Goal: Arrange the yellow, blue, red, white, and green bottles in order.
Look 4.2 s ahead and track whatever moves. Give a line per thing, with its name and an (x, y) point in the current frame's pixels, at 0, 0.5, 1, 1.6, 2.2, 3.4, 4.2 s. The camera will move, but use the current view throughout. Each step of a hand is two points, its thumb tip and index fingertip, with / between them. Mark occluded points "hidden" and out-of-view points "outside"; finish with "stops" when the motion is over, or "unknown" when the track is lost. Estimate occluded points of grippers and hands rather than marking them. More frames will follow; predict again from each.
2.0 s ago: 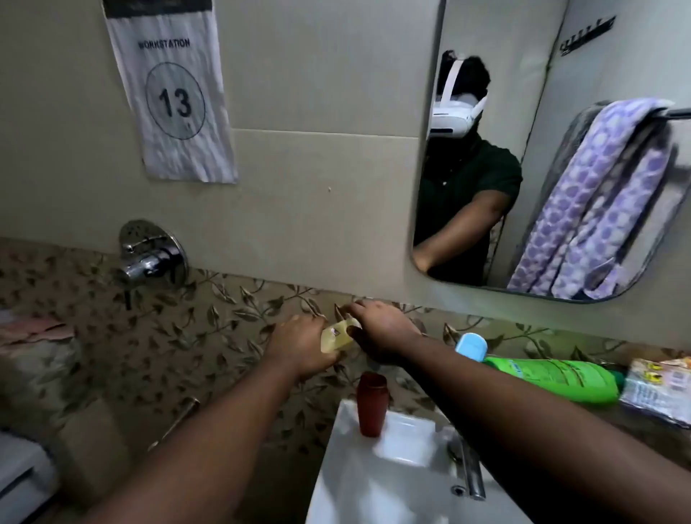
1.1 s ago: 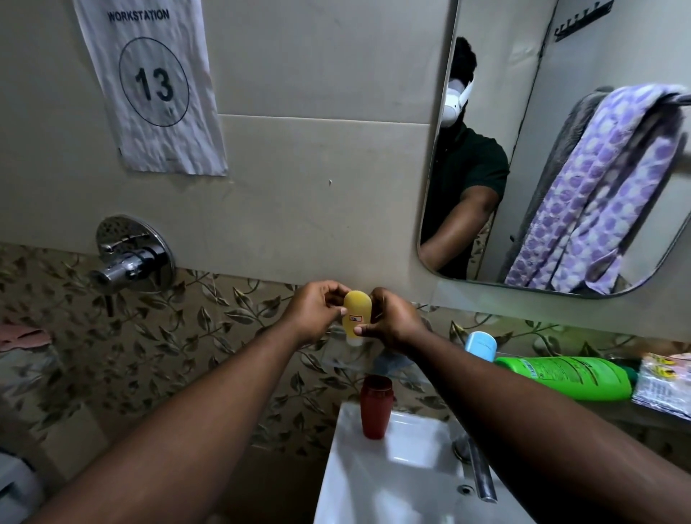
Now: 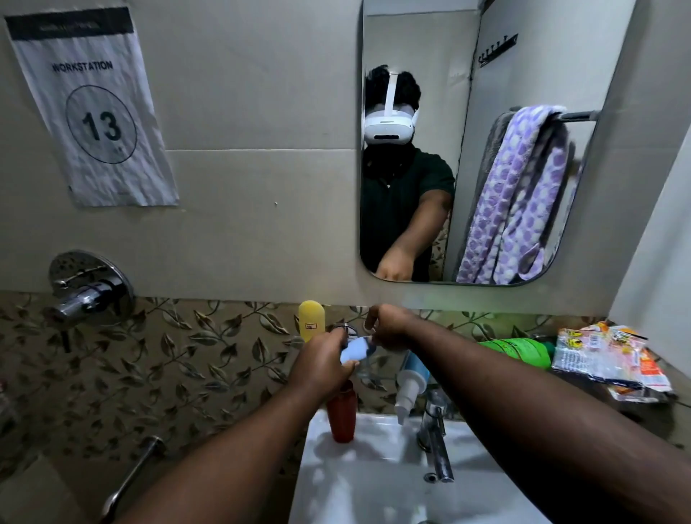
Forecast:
small blue squeeze bottle: (355, 349) (360, 325) (360, 322) (357, 326) (355, 326) stops
left hand: (356, 358)/(346, 345) (362, 349)/(353, 335) (356, 345)/(351, 342) (355, 341)/(344, 329) (352, 342)/(347, 328) (355, 356)/(350, 346) (431, 384)/(421, 360)
right hand: (368, 339)/(369, 326) (367, 332)/(363, 317) (362, 342)/(357, 321) (367, 336)/(362, 325) (359, 342)/(359, 322) (389, 335)/(381, 319) (417, 349)/(408, 343)

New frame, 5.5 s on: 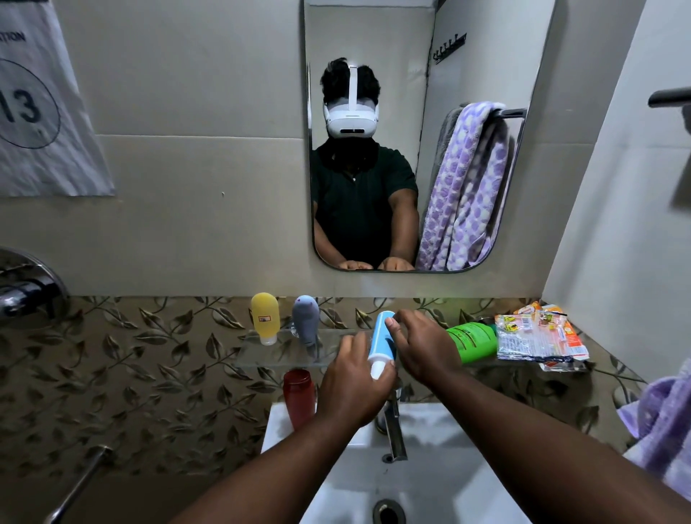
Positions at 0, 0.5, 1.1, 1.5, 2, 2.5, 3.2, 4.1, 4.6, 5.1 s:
red bottle: (299, 398) (299, 398) (299, 398) (281, 383) (274, 422) (292, 426) (340, 303) (348, 309) stops
white pump bottle with blue label: (382, 341) (382, 341) (382, 341) (382, 341) (382, 341) (382, 341) (382, 341) (382, 341) (389, 348) (394, 332)
left hand: (390, 362)/(375, 351) (348, 349)/(332, 342) (286, 397)/(287, 397) (296, 398)/(294, 376) (294, 408)/(295, 396) (294, 372)/(294, 354) (350, 287)/(342, 267) (345, 300)/(336, 291) (373, 387)/(396, 376) (361, 357)/(389, 332)
right hand: (391, 319)/(395, 323) (326, 315)/(335, 322) (277, 400)/(279, 399) (312, 398)/(319, 379) (306, 414)/(303, 403) (307, 375)/(307, 361) (354, 290)/(359, 277) (398, 303)/(394, 285) (429, 322)/(409, 303) (428, 323)/(403, 305)

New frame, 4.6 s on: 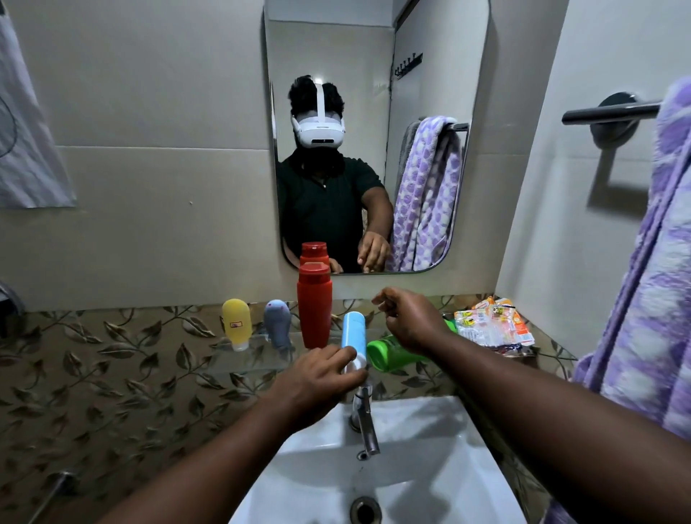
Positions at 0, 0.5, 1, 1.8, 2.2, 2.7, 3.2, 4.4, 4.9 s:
white pump bottle with blue label: (354, 342) (355, 326) (355, 312) (356, 312) (354, 310) stops
green pump bottle: (399, 350) (399, 350) (399, 350) (399, 350) (399, 350) (399, 350) (399, 350) (433, 340) (430, 341)
left hand: (343, 382)/(364, 370) (330, 354)/(355, 328) (355, 294)/(367, 296) (359, 263)/(363, 258) (357, 261)/(363, 257) (360, 261)/(365, 255) (367, 261)/(370, 251) (415, 353)/(419, 322) (415, 370)/(408, 327)
right hand: (392, 318)/(374, 302) (391, 319)/(368, 303) (355, 323)/(354, 286) (348, 314)/(353, 285) (355, 320)/(354, 284) (357, 320)/(355, 283) (360, 318)/(358, 283) (431, 312)/(421, 287) (447, 342)/(445, 329)

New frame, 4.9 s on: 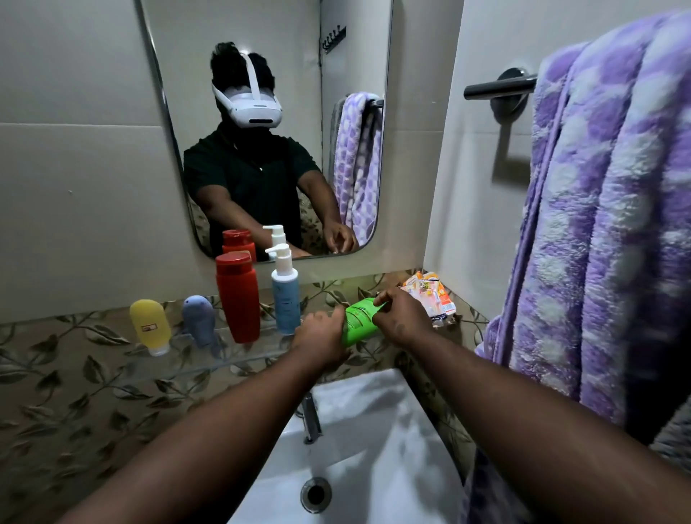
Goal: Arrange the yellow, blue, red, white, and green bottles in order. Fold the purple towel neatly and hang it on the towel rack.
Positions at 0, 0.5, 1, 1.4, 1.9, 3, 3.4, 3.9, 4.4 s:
green pump bottle: (362, 321) (352, 302) (354, 283) (343, 276) (337, 272) (336, 273) stops
left hand: (350, 351)/(341, 309) (347, 340)/(325, 304) (351, 324)/(332, 289) (341, 303)/(328, 288) (336, 300)/(323, 283) (336, 311)/(312, 276) (337, 312)/(312, 273) (356, 297)/(334, 259) (418, 240)/(401, 196)
right hand: (377, 320)/(375, 308) (336, 319)/(345, 326) (347, 308)/(358, 297) (348, 294)/(353, 272) (341, 294)/(345, 272) (342, 303)/(352, 272) (345, 298)/(359, 266) (362, 273)/(383, 247) (406, 212)/(427, 180)

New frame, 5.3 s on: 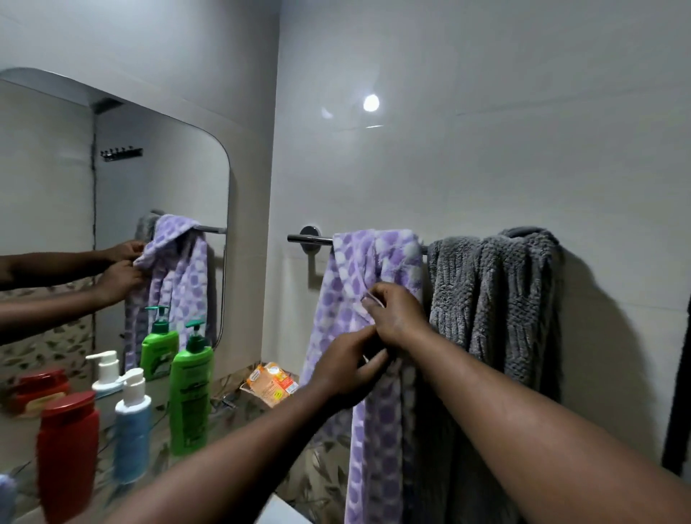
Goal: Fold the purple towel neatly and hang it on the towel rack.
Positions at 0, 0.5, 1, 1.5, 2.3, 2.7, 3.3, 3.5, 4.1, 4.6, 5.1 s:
purple and white dotted towel: (366, 362) (399, 382) (454, 455) (446, 463) (434, 436) (439, 418) (446, 423) (468, 436) (462, 427) (468, 430) (453, 427)
left hand: (385, 350)/(389, 347) (421, 378)/(414, 389) (463, 492)/(473, 491) (448, 351)/(453, 348) (473, 340)/(469, 323) (417, 286)/(416, 296) (464, 290)/(449, 296) (509, 338)/(485, 322) (506, 315)/(485, 315) (507, 315)/(501, 321) (491, 317)/(471, 315)
right hand: (364, 299)/(366, 306) (450, 353)/(455, 363) (548, 302)/(540, 327) (439, 370)/(436, 357) (446, 306)/(434, 312) (466, 335)/(473, 319) (490, 372)/(477, 361) (506, 321)/(494, 321) (500, 278)/(500, 283) (489, 266)/(495, 277) (499, 303)/(498, 312)

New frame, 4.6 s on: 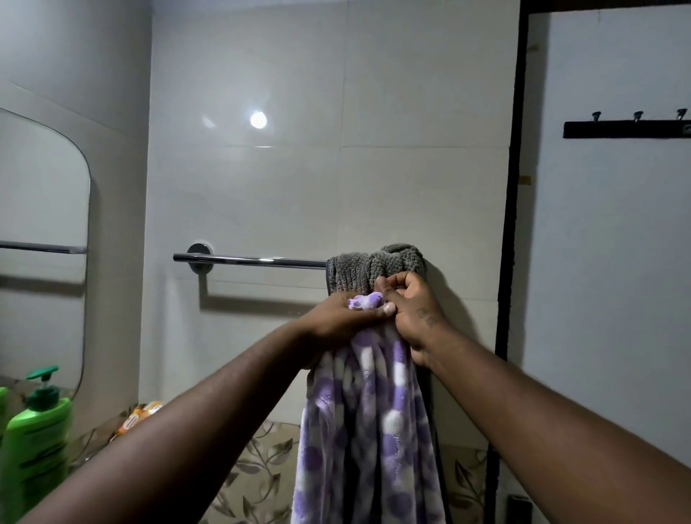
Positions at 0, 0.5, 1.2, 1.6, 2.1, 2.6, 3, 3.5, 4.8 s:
purple and white dotted towel: (367, 421) (354, 423) (353, 421) (350, 411) (354, 411) (356, 415) (358, 412) (358, 414) (369, 430)
left hand: (393, 317)/(389, 323) (382, 320)/(365, 321) (380, 321)/(376, 317) (368, 316)/(364, 292) (356, 298)/(347, 295) (361, 305)/(356, 299) (354, 290)/(346, 292) (373, 306)/(359, 306) (389, 303)/(372, 301)
right hand: (377, 278)/(382, 286) (386, 308)/(386, 315) (363, 293)/(369, 300) (379, 308)/(384, 316) (379, 317)/(385, 323) (386, 320)/(390, 324) (386, 325)/(386, 330) (389, 327)/(385, 330) (381, 317)/(388, 310)

